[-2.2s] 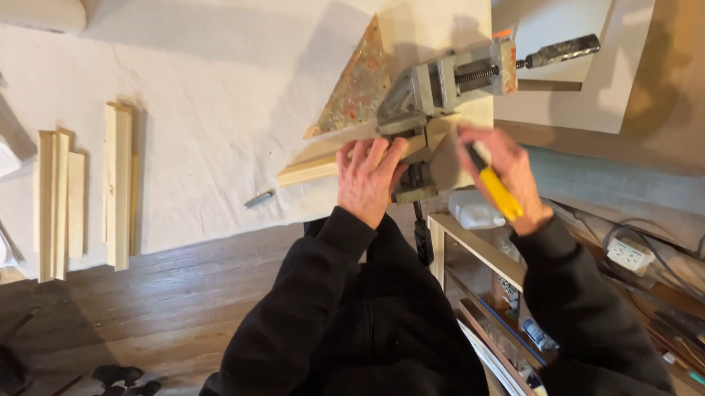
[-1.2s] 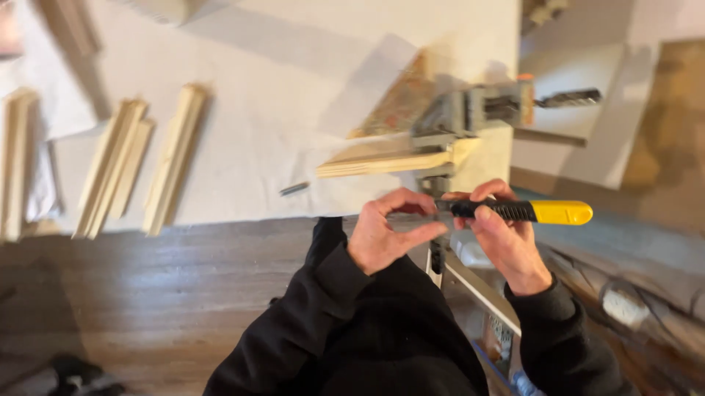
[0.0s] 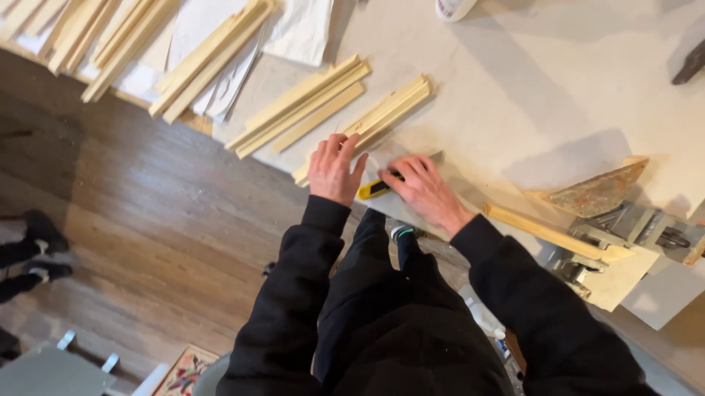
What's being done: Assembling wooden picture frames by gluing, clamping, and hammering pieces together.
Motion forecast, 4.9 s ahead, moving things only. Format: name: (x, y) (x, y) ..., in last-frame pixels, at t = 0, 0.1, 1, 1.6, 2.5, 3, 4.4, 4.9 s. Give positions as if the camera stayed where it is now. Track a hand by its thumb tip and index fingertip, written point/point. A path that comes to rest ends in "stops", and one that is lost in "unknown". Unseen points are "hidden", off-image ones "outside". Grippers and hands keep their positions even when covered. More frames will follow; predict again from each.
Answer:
long wooden frame strip: (369, 126) (366, 124) (310, 150) (293, 203) (297, 216) (414, 220) (449, 279) (456, 292)
short wooden frame strip: hidden hidden (357, 133) (347, 147) (352, 163) (453, 212) (498, 289) (510, 304)
left hand: (363, 156)/(355, 137) (365, 146)/(361, 127) (313, 162)/(303, 146) (304, 204)/(297, 183) (302, 217)/(299, 197) (410, 220)/(426, 193) (478, 276)/(509, 259) (483, 293)/(508, 271)
right hand: (401, 188)/(385, 172) (398, 179)/(392, 163) (382, 150)/(363, 129) (383, 144)/(375, 118) (397, 156)/(389, 145) (475, 196)/(472, 181) (523, 259)/(537, 236) (519, 283)/(538, 239)

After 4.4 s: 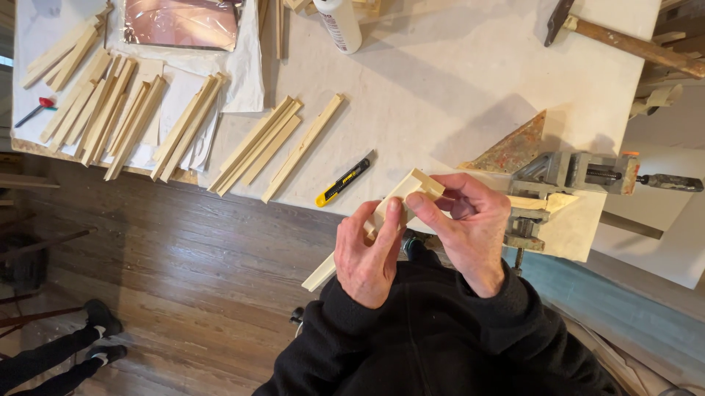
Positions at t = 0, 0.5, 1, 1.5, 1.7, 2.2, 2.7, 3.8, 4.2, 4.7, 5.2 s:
long wooden frame strip: (361, 231) (364, 237) (367, 248) (333, 250) (288, 264) (249, 303) (274, 275) (312, 293) (307, 294) stops
short wooden frame strip: (394, 223) (400, 228) (403, 259) (366, 258) (315, 262) (273, 291) (300, 266) (344, 294) stops
white glue bottle with brown nozzle: (338, 19) (338, 19) (338, 19) (338, 19) (338, 19) (364, 47) (546, 75) (529, 149) (518, 149) (517, 146) (513, 144)
left hand: (398, 228)/(397, 198) (401, 239)/(395, 206) (402, 271)/(407, 231) (390, 262)/(383, 232) (342, 251)/(332, 227) (297, 276)/(278, 254) (329, 248)/(312, 223) (384, 284)/(378, 253) (382, 283)/(373, 250) stops
right hand: (415, 197)/(423, 177) (413, 216)/(418, 177) (438, 267)/(427, 211) (411, 270)/(393, 217) (388, 134)/(357, 140) (388, 43)/(358, 44) (519, 87)/(531, 62) (550, 162)/(523, 125) (530, 158)/(520, 125) (522, 157)/(525, 117) (516, 155)/(512, 129)

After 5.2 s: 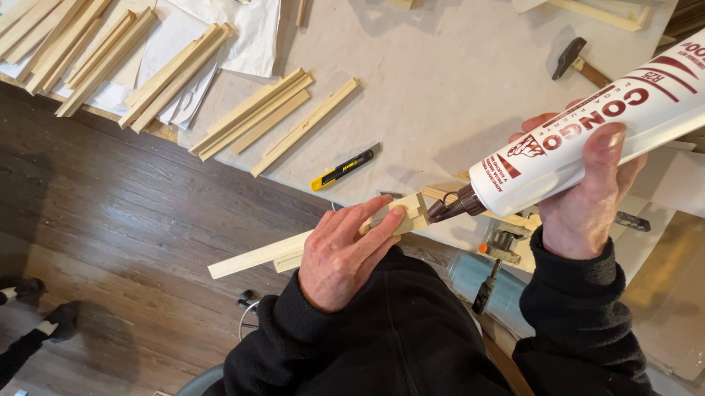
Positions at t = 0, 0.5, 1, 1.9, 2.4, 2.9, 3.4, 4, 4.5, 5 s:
long wooden frame strip: (315, 238) (315, 240) (318, 243) (301, 268) (323, 227) (385, 237) (388, 248) (390, 253) (393, 251) (397, 251)
short wooden frame strip: (350, 244) (350, 245) (353, 250) (336, 262) (356, 232) (417, 254) (420, 266) (422, 272) (423, 270) (428, 270)
white glue bottle with brown nozzle: (587, 130) (583, 128) (579, 108) outside (437, 3) stops
left hand: (395, 242)/(401, 206) (393, 245)/(399, 210) (395, 250)/(402, 214) (373, 250)/(366, 214) (393, 236)/(393, 196) (447, 266)/(468, 227) (452, 278)/(474, 240) (455, 287)/(477, 247) (456, 285)/(477, 246) (460, 285)/(483, 245)
right hand: (599, 139)/(579, 117) (594, 135)/(577, 111) (595, 111)/(585, 82) (423, 25)/(423, 19) (467, 172)/(431, 154) (527, 237)/(497, 216) (551, 264)/(517, 246) (547, 247)/(514, 234) (565, 270)/(534, 262) (561, 266)/(528, 257)

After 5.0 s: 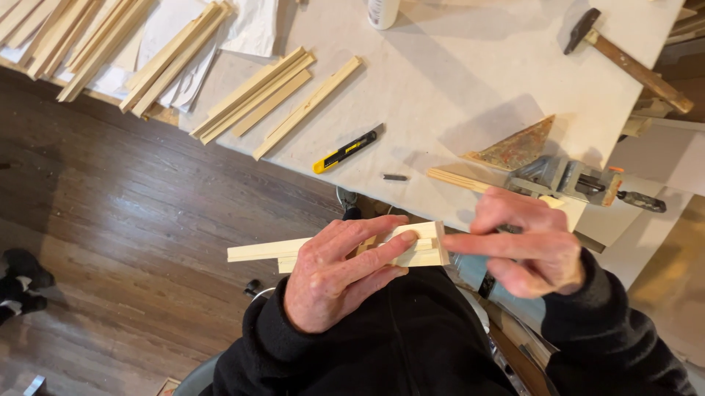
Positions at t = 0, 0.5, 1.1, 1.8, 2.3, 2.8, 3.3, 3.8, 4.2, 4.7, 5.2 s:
right hand: (496, 253)/(457, 244) (498, 275)/(458, 277) (477, 258)/(443, 231) (479, 276)/(440, 234) (491, 280)/(449, 232) (500, 280)/(452, 233) (494, 282)/(447, 235) (520, 297)/(456, 238) (536, 300)/(468, 239) (529, 262)/(459, 210) (535, 297)/(457, 249)

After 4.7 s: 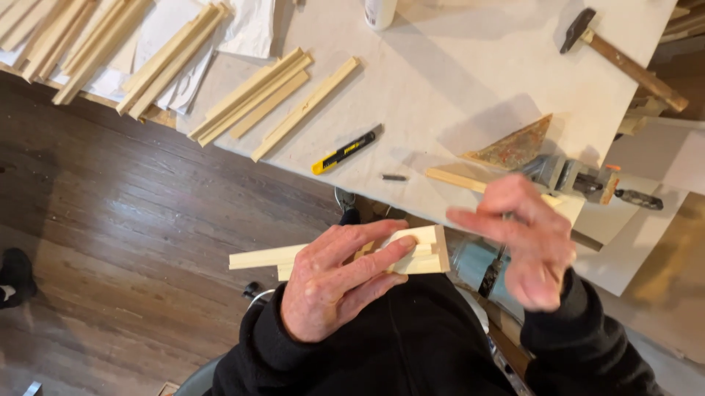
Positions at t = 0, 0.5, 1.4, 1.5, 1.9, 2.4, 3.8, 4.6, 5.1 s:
long wooden frame strip: (334, 249) (331, 247) (330, 240) (331, 233) (371, 243) (406, 222) (554, 267) (606, 246) (602, 155)
short wooden frame strip: (362, 267) (360, 266) (359, 253) (356, 246) (381, 260) (414, 234) (567, 304) (603, 292) (504, 205)
left hand: (399, 278)/(409, 239) (397, 276)/(407, 235) (394, 259)/(401, 223) (389, 254)/(396, 218) (414, 268)/(430, 237) (454, 249)/(477, 225) (604, 344)/(616, 336) (616, 332)/(647, 326) (534, 217)/(542, 210)
right hand: (531, 262)/(461, 209) (537, 298)/(458, 249) (547, 239)/(478, 246) (466, 238)/(440, 244) (411, 228)/(419, 215) (463, 293)/(474, 268) (655, 275)/(654, 280) (605, 248)/(591, 202) (596, 154)/(625, 132)

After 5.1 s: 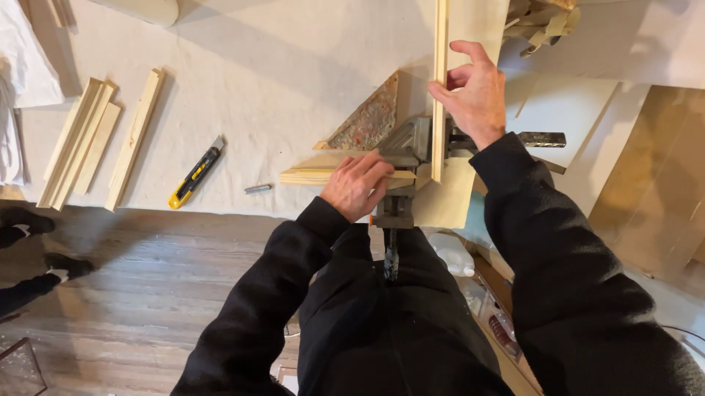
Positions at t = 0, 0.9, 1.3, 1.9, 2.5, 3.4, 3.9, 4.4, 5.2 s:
long wooden frame strip: (439, 82) (443, 68) (443, 68) (439, 88) (446, 85) (448, 84) (445, 82) (443, 88) (443, 88)
paint-stained triangular plate: (369, 119) (376, 109) (371, 115) (400, 133) (411, 140) (416, 136) (411, 135) (408, 146) (409, 148)
left hand: (384, 181)/(388, 170) (355, 133)/(352, 106) (349, 131)/(343, 97) (381, 130)/(393, 105) (399, 137)/(410, 112) (406, 132)/(414, 108) (399, 129)/(407, 108) (335, 192)/(341, 154) (330, 181)/(341, 166)
right hand: (433, 83)/(454, 45) (504, 2)/outside outside (441, 91)/(453, 58) (449, 80)/(455, 47) (451, 78)/(463, 40) (450, 76)/(462, 44) (414, 165)/(405, 118) (413, 161)/(404, 127)

